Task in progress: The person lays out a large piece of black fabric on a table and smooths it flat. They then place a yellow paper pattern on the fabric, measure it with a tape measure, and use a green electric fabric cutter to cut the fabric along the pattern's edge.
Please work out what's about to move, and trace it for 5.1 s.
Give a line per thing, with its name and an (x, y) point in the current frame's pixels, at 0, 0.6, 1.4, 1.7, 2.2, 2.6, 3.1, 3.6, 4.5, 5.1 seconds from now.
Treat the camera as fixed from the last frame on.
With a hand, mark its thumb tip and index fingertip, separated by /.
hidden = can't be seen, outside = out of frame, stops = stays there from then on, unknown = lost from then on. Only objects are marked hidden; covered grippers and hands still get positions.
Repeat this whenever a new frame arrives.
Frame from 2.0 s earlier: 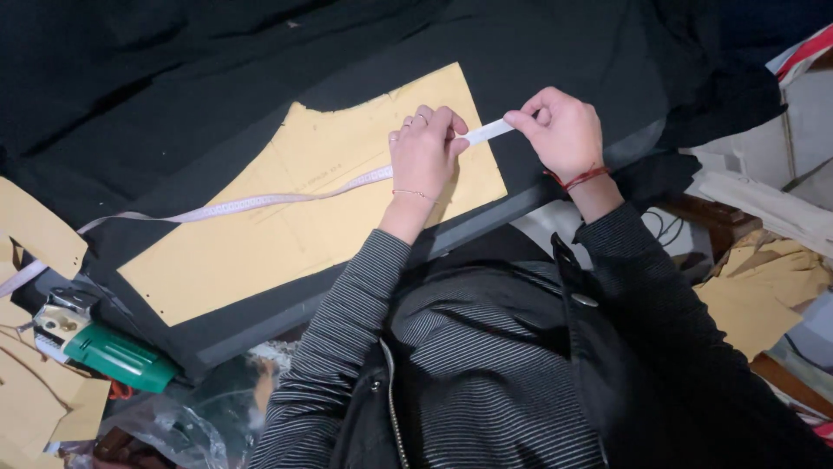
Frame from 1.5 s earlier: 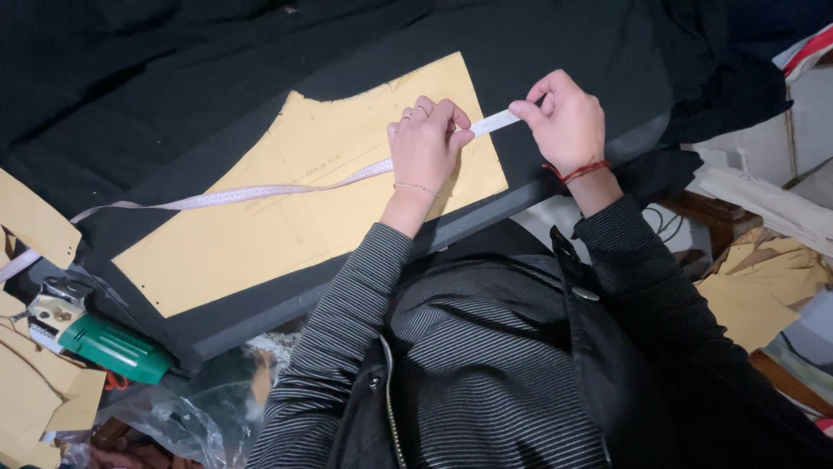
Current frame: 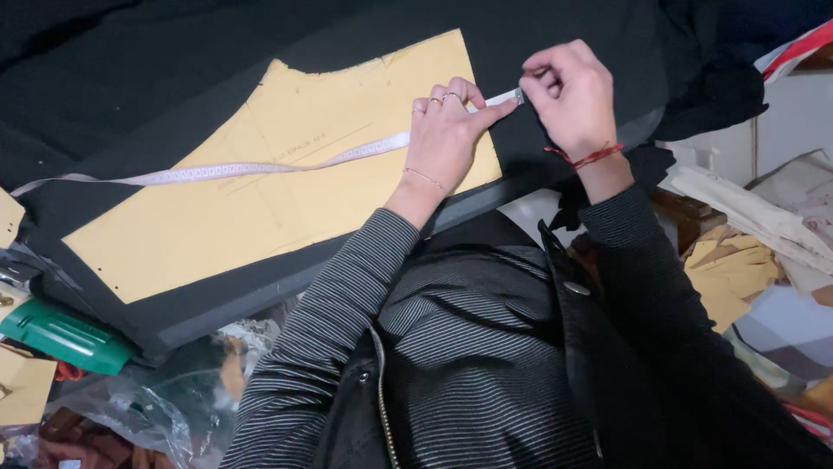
yellow paper trouser pattern: (297, 169) (297, 169) (297, 169) (297, 169) (297, 169) (297, 169) (297, 169) (297, 169) (297, 169) (306, 202)
white and pink tape measure: (234, 169) (232, 168) (212, 206) (204, 202) (204, 202) (204, 202) (204, 202) (204, 202) (144, 228) outside
left hand: (477, 121)/(510, 103) (476, 120)/(508, 102) (402, 128)/(414, 108) (478, 190)/(471, 121) (501, 145)/(484, 69) (516, 140)/(486, 40) (507, 164)/(473, 35) (502, 172)/(472, 32) (216, 225)/(205, 191) (30, 201)/outside
right hand: (528, 80)/(530, 63) (523, 83)/(527, 79) (515, 154)/(507, 154) (495, 149)/(498, 150) (512, 140)/(521, 144) (531, 127)/(540, 123) (491, 16)/(496, 6) (509, 112)/(518, 107) (445, 1)/outside (359, 117)/(369, 98)

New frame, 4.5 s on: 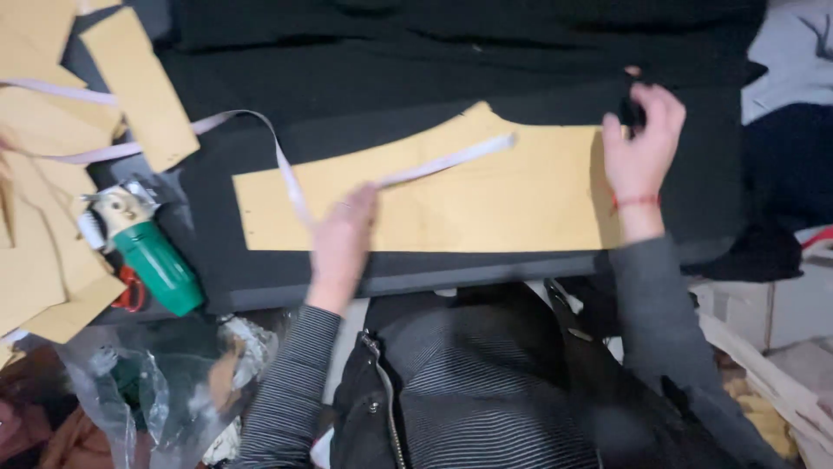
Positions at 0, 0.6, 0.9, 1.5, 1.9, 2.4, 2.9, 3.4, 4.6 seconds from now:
yellow paper trouser pattern: (449, 195) (463, 223) (485, 331) (642, 443) (683, 464) outside hidden hidden hidden
white and pink tape measure: (297, 195) (86, 158) (89, 143) (89, 143) (89, 143) (89, 143) (89, 143) (89, 143) hidden
green electric fabric cutter: (143, 250) (143, 250) (143, 250) (143, 250) (143, 250) (143, 250) (143, 250) (170, 203) (679, 249)
left hand: (357, 215)/(366, 185) (250, 140)/(236, 104) (460, 293)/(485, 247) (603, 365)/(634, 353) (573, 388)/(600, 377) (517, 365)/(522, 360) (246, 319)/(253, 314) (239, 326)/(251, 323) (586, 218)/(603, 188)
right hand: (612, 120)/(632, 94) (513, 175)/(526, 164) (556, 262)/(561, 245) outside/(670, 459) (620, 468)/(644, 462) (514, 340)/(509, 324) (283, 251)/(274, 216) (226, 220)/(216, 165) (652, 282)/(665, 262)

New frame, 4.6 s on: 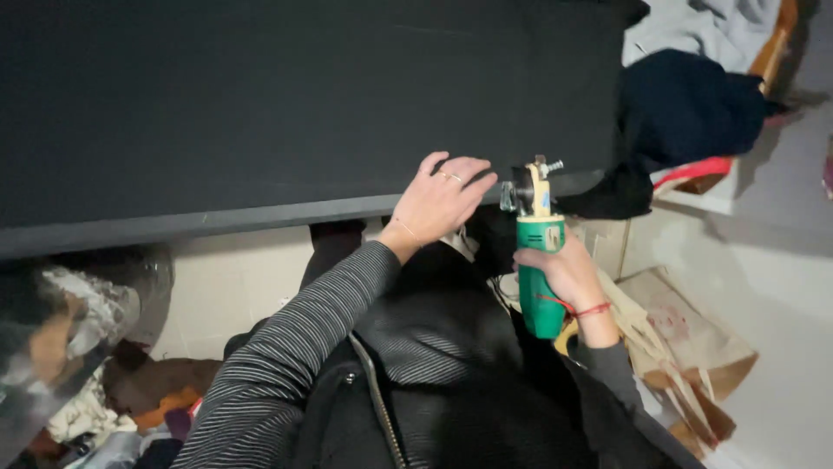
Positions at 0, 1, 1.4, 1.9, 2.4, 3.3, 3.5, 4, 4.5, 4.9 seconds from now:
green electric fabric cutter: (540, 237) (536, 169) (535, 131) (557, 92) (616, 69) (522, 60) (501, 63) (461, 68) (417, 66) (449, 8)
left hand: (477, 202)/(492, 179) (480, 196)/(487, 182) (490, 215)/(497, 201) (431, 235)/(431, 226) (409, 276)/(405, 272) (387, 298)/(386, 296) (385, 297)/(384, 295) (376, 293)/(377, 290) (374, 295)/(377, 296) (387, 304)/(397, 307)
right hand: (520, 259)/(530, 242) (526, 176)/(529, 171) (527, 135)/(529, 136) (551, 96)/(550, 99) (625, 102)/(617, 59) (556, 90)/(532, 27) (535, 95)/(511, 52) (496, 89)/(482, 47) (455, 81)/(457, 66) (496, 32)/outside

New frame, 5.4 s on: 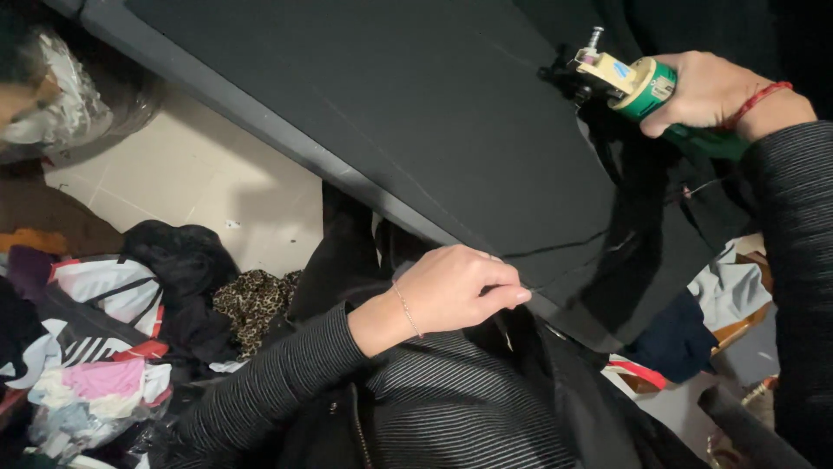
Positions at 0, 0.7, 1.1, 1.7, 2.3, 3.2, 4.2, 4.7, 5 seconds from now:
green electric fabric cutter: (647, 91) (604, 88) (571, 92) (538, 70) (516, 16) (654, 153) (610, 260) (601, 247) (584, 236)
left hand: (525, 297)/(508, 304) (491, 277)/(476, 285) (478, 277)/(461, 284) (462, 277)/(453, 284) (449, 267)/(439, 277) (456, 306)/(443, 314) (490, 286)/(475, 293) (487, 282)/(474, 287) (481, 288)/(471, 288)
right hand: (652, 136)/(641, 79) (609, 136)/(599, 84) (574, 135)/(565, 88) (539, 114)/(536, 78) (518, 67)/(524, 40) (625, 189)/(637, 129) (609, 290)/(600, 244) (599, 278)/(589, 234) (584, 269)/(575, 224)

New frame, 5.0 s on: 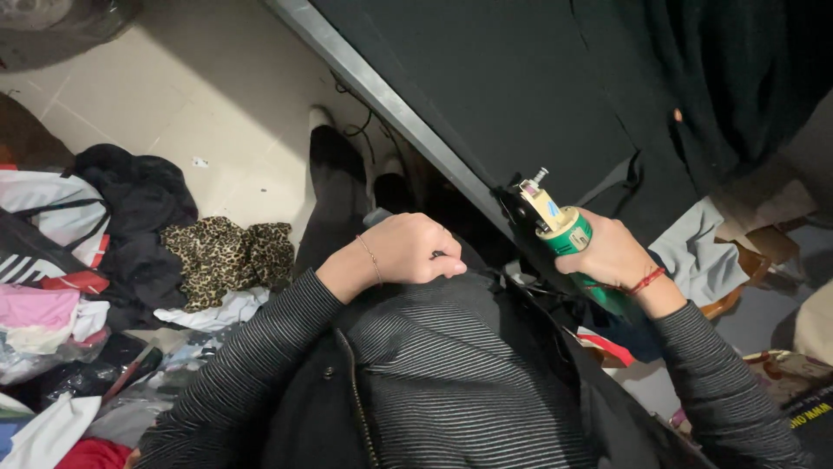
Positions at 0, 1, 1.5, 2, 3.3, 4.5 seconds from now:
green electric fabric cutter: (566, 233) (539, 202) (522, 175) (512, 145) (522, 108) (479, 90)
left hand: (459, 267)/(449, 267) (438, 244)/(416, 250) (428, 244)/(406, 254) (429, 246)/(399, 256) (382, 230)/(342, 228) (382, 92)/(352, 90)
right hand: (561, 264)/(559, 220) (532, 231)/(534, 198) (515, 209)/(518, 178) (505, 178)/(513, 152) (515, 139)/(520, 124) (471, 117)/(481, 86)

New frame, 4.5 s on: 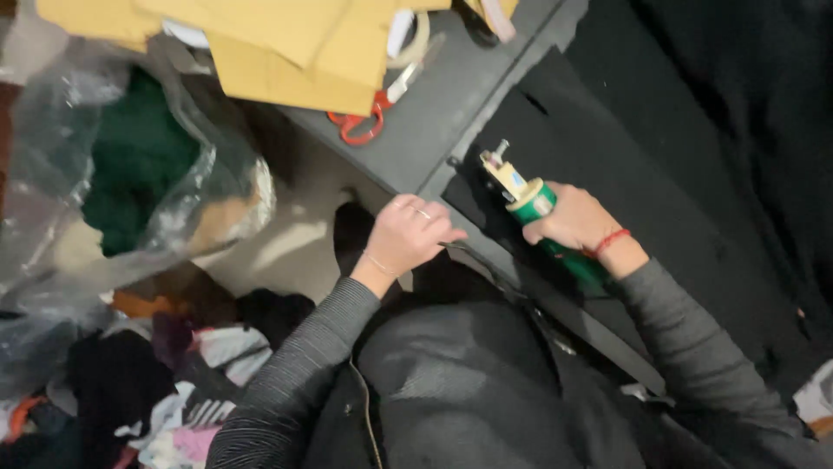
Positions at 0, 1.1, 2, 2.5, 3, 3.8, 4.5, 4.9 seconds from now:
green electric fabric cutter: (534, 205) (502, 253) (553, 170) (604, 262) (589, 239) (563, 279) (671, 409) (678, 388)
large black fabric: (716, 169) (716, 169) (716, 169) (716, 169) (716, 169) (716, 169) (716, 169) (807, 254)
narrow black fabric strip: hidden (473, 217) (481, 203) (483, 205) (260, 175) hidden hidden hidden
left hand: (458, 224)/(434, 228) (448, 222)/(463, 214) (451, 223)/(454, 215) (443, 204)/(452, 197) (96, 225)/(89, 213) (276, 196)/(287, 186) (673, 241)/(683, 208) (699, 274)/(694, 255)
right hand: (530, 231)/(533, 197) (483, 242)/(492, 241) (542, 154)/(534, 170) (581, 267)/(581, 249) (567, 245)/(579, 229) (544, 279)/(548, 270) (659, 400)/(661, 394) (665, 384)/(671, 378)

